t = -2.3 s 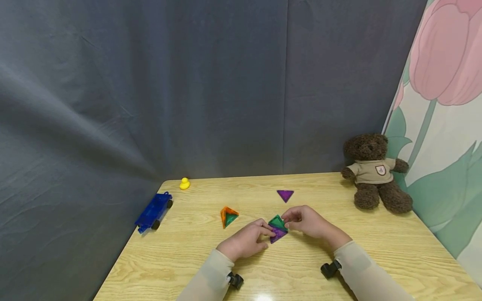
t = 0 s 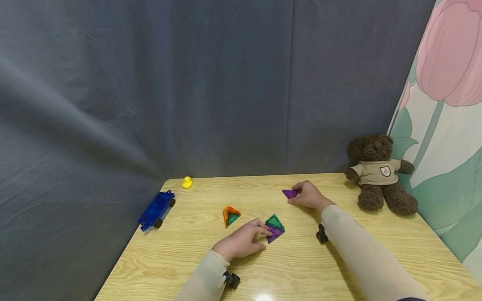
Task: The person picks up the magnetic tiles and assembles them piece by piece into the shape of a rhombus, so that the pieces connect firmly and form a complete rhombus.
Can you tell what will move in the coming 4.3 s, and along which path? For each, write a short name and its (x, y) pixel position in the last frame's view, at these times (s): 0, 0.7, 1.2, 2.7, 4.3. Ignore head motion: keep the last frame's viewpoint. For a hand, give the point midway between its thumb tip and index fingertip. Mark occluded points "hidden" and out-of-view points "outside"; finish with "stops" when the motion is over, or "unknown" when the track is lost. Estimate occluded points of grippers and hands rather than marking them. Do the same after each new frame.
purple triangular magnetic tile: (290, 193) (293, 193) (295, 192) (290, 206) (280, 231)
right hand: (296, 196) (298, 194) (302, 189) (299, 207) (288, 227)

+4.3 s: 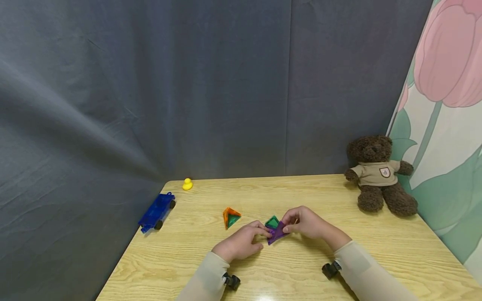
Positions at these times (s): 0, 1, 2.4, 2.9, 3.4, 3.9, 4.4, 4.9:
purple triangular magnetic tile: (279, 232) (278, 233) (276, 234) (282, 228) (296, 219) (305, 214) (307, 214) (303, 218)
green and purple magnetic tile assembly: (273, 227) (273, 227) (272, 228) (279, 221) (292, 213) (301, 208) (303, 208) (299, 212)
left hand: (274, 241) (273, 241) (274, 241) (266, 224) (240, 205) (237, 211) (237, 216) (241, 222)
right hand: (288, 228) (286, 229) (285, 231) (294, 224) (307, 215) (317, 212) (317, 211) (313, 216)

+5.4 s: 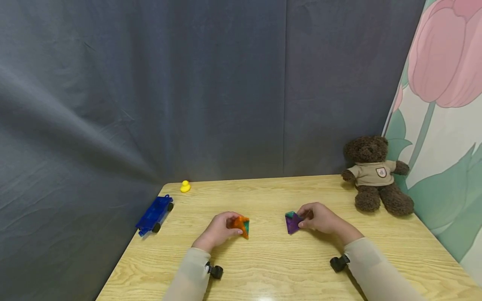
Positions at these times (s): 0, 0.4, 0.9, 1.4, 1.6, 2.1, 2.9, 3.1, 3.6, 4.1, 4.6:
purple triangular magnetic tile: (294, 224) (286, 228) (281, 233) (279, 234) (278, 235) (278, 234) (277, 234) stops
green and purple magnetic tile assembly: (289, 218) (283, 222) (278, 225) (276, 227) (275, 227) stops
orange and green magnetic tile assembly: (242, 226) (251, 229) (258, 231) (263, 232) stops
left hand: (248, 225) (257, 228) (264, 230) (268, 231) stops
right hand: (303, 222) (297, 226) (292, 231) (290, 232) (290, 233) (289, 233) (287, 229) stops

